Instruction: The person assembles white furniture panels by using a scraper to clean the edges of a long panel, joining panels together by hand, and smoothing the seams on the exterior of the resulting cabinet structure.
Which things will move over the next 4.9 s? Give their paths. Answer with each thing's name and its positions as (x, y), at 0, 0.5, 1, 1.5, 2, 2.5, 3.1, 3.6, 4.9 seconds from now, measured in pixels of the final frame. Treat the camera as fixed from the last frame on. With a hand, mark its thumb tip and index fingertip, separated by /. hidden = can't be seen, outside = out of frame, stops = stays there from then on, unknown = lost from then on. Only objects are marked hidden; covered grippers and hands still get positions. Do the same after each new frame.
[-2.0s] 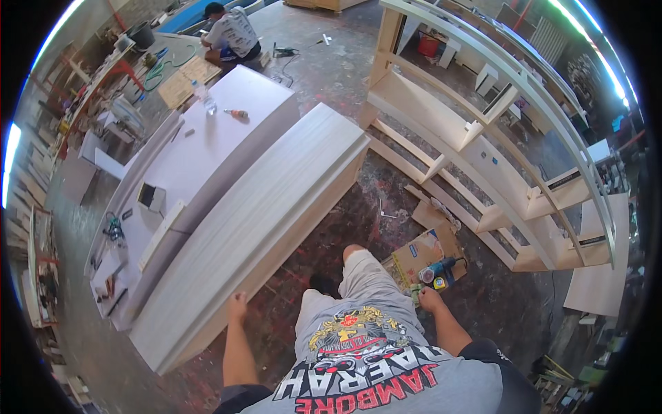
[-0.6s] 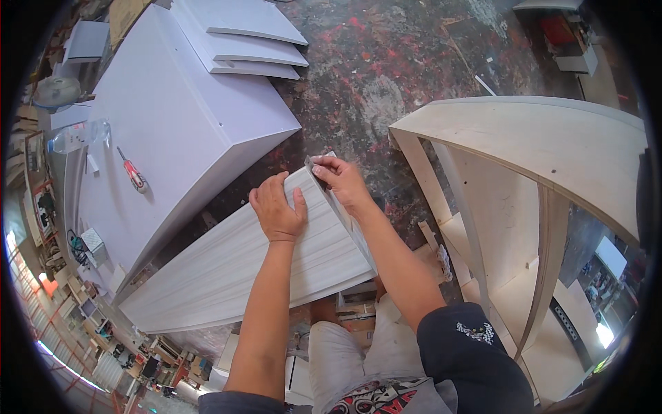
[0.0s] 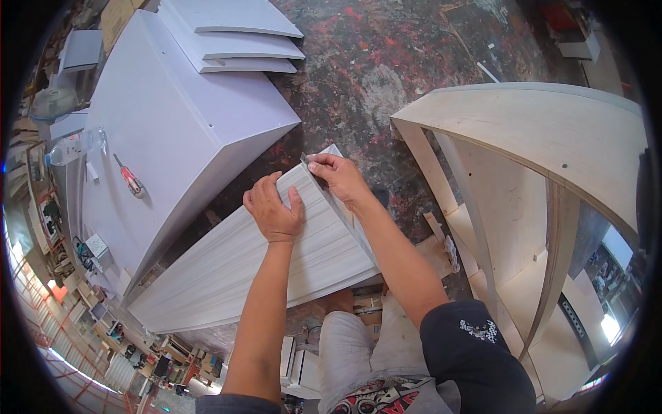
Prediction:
small metal scraper blade: (307, 161) (305, 161) (303, 161) (303, 162) (303, 167) (310, 175) (326, 191) (352, 229) (362, 246)
right hand: (311, 166)/(308, 160) (310, 165)/(305, 162) (309, 165)/(305, 162) (309, 167)/(307, 164) (310, 172)/(308, 167) (317, 179)/(316, 172) (331, 197)/(329, 187) (355, 234)/(354, 224) (368, 249)/(365, 242)

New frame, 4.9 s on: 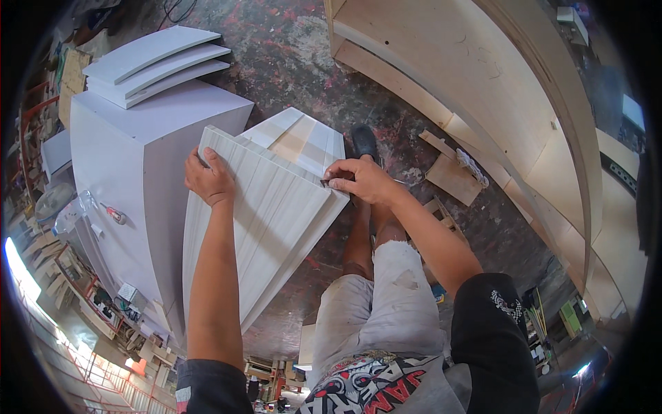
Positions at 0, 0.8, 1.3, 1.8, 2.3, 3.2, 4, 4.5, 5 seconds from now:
small metal scraper blade: (326, 182) (324, 181) (329, 184) (326, 183) (338, 191) (351, 182) (201, 92) (210, 123) (214, 126)
left hand: (209, 148)/(197, 148) (205, 148)/(194, 149) (204, 148)/(194, 149) (204, 148)/(194, 149) (204, 148)/(193, 149) (208, 147)/(197, 147) (221, 144)/(210, 143) stops
right hand: (332, 183)/(328, 177) (332, 182)/(328, 176) (336, 186)/(332, 180) (334, 184)/(329, 178) (345, 191)/(342, 183) (344, 194)/(349, 177) (198, 101)/(212, 91) (214, 118)/(211, 115) (217, 122)/(216, 118)

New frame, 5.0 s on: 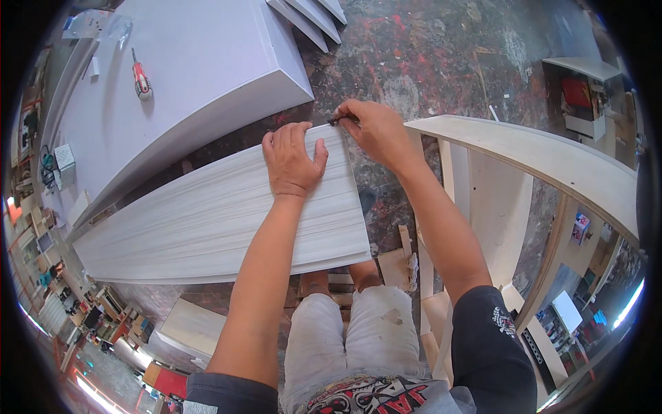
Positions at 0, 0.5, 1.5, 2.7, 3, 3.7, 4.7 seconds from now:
small metal scraper blade: (336, 120) (345, 152) (365, 237) (363, 237) (355, 238) (303, 246) (210, 263)
left hand: (320, 141)/(309, 125) (320, 141)/(309, 125) (319, 132)/(304, 115) (320, 122)/(303, 102) (264, 241)/(252, 221) (192, 304)/(186, 289) (123, 253)/(114, 234)
right hand: (344, 122)/(343, 115) (353, 155)/(353, 150) (370, 243)/(373, 236) (362, 245)/(368, 244) (353, 244)/(359, 242) (303, 252)/(310, 251) (208, 266)/(213, 266)

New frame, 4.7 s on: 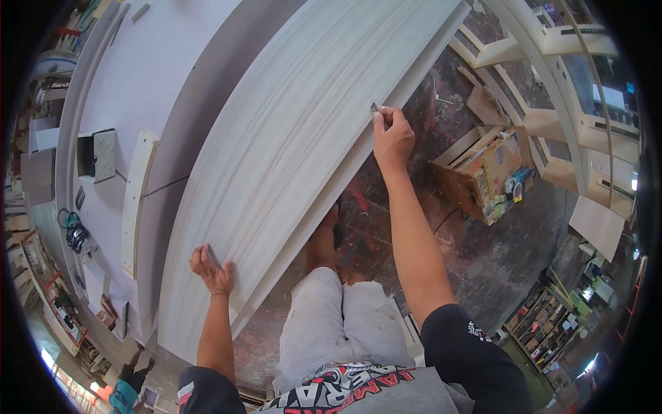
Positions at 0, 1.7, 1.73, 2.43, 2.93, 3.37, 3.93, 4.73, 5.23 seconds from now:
small metal scraper blade: (375, 109) (243, 296) (240, 299) (222, 334) (214, 351) (208, 359) (209, 362) (213, 358) (217, 357)
long white woodgrain cabinet: (290, 140) (290, 140) (290, 140) (290, 140) (290, 140) (290, 140) (290, 140) (198, 303) (199, 295)
left hand: (231, 261)/(205, 245) (196, 316)/(185, 306) (196, 315)/(185, 306) (199, 311)/(186, 304) (190, 352)/(181, 348) (218, 379)/(212, 370) (208, 362)/(206, 356) (157, 323)/(161, 319) (153, 320)/(158, 312)
right hand: (377, 114)/(381, 111) (246, 300)/(248, 300) (245, 302)/(246, 302) (225, 336)/(226, 336) (216, 352)/(217, 353) (211, 361)/(211, 360) (212, 364)/(212, 364) (211, 358)/(214, 359) (215, 358)/(217, 356)

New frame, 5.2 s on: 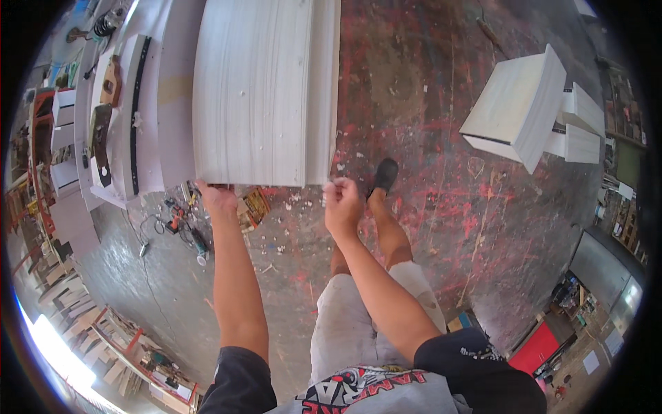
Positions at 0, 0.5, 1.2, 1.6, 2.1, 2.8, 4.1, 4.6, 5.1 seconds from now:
small metal scraper blade: (331, 182) (352, 169) (337, 154) (419, 158) (466, 158) (462, 179) (363, 194) (387, 193) (361, 117)
long white woodgrain cabinet: (267, 67) (279, 33) (288, 5) (340, 10) (385, 22) (399, 39) (394, 62) stops
left hand: (196, 176)/(206, 165) (200, 174)/(212, 157) (202, 179)/(216, 163) (278, 191)/(290, 173) (347, 191)/(357, 177) (332, 185)/(343, 183) (342, 179)/(367, 187) (354, 188)/(361, 182) (354, 195)/(364, 182)
right hand: (327, 183)/(332, 182) (346, 172)/(345, 174) (345, 140)/(344, 142) (425, 143)/(420, 141) (474, 143)/(467, 142) (464, 185)/(465, 181) (368, 201)/(374, 197) (387, 199)/(393, 193) (369, 122)/(373, 115)

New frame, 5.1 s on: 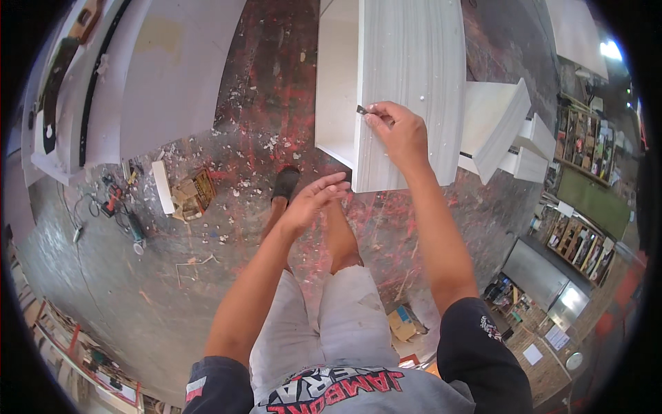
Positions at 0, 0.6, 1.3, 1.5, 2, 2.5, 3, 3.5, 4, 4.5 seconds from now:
small metal scraper blade: (363, 111) (360, 156) (354, 187) (356, 188) (351, 199) (366, 178) (382, 159) (371, 43) (375, 7) outside
left hand: (335, 189)/(342, 176) (338, 193)/(352, 178) (343, 187)/(354, 175) (343, 187)/(354, 176) (317, 201)/(317, 196) (248, 281)/(238, 267) (236, 255)/(229, 241) (194, 121)/(189, 110) outside unknown
right hand: (371, 118)/(375, 112) (368, 159)/(371, 153) (366, 187)/(366, 181) (366, 186)/(365, 180) (355, 209)/(359, 201) (363, 177)/(373, 173) (377, 158)/(381, 156) (367, 40)/(373, 47) outside/(373, 8) outside

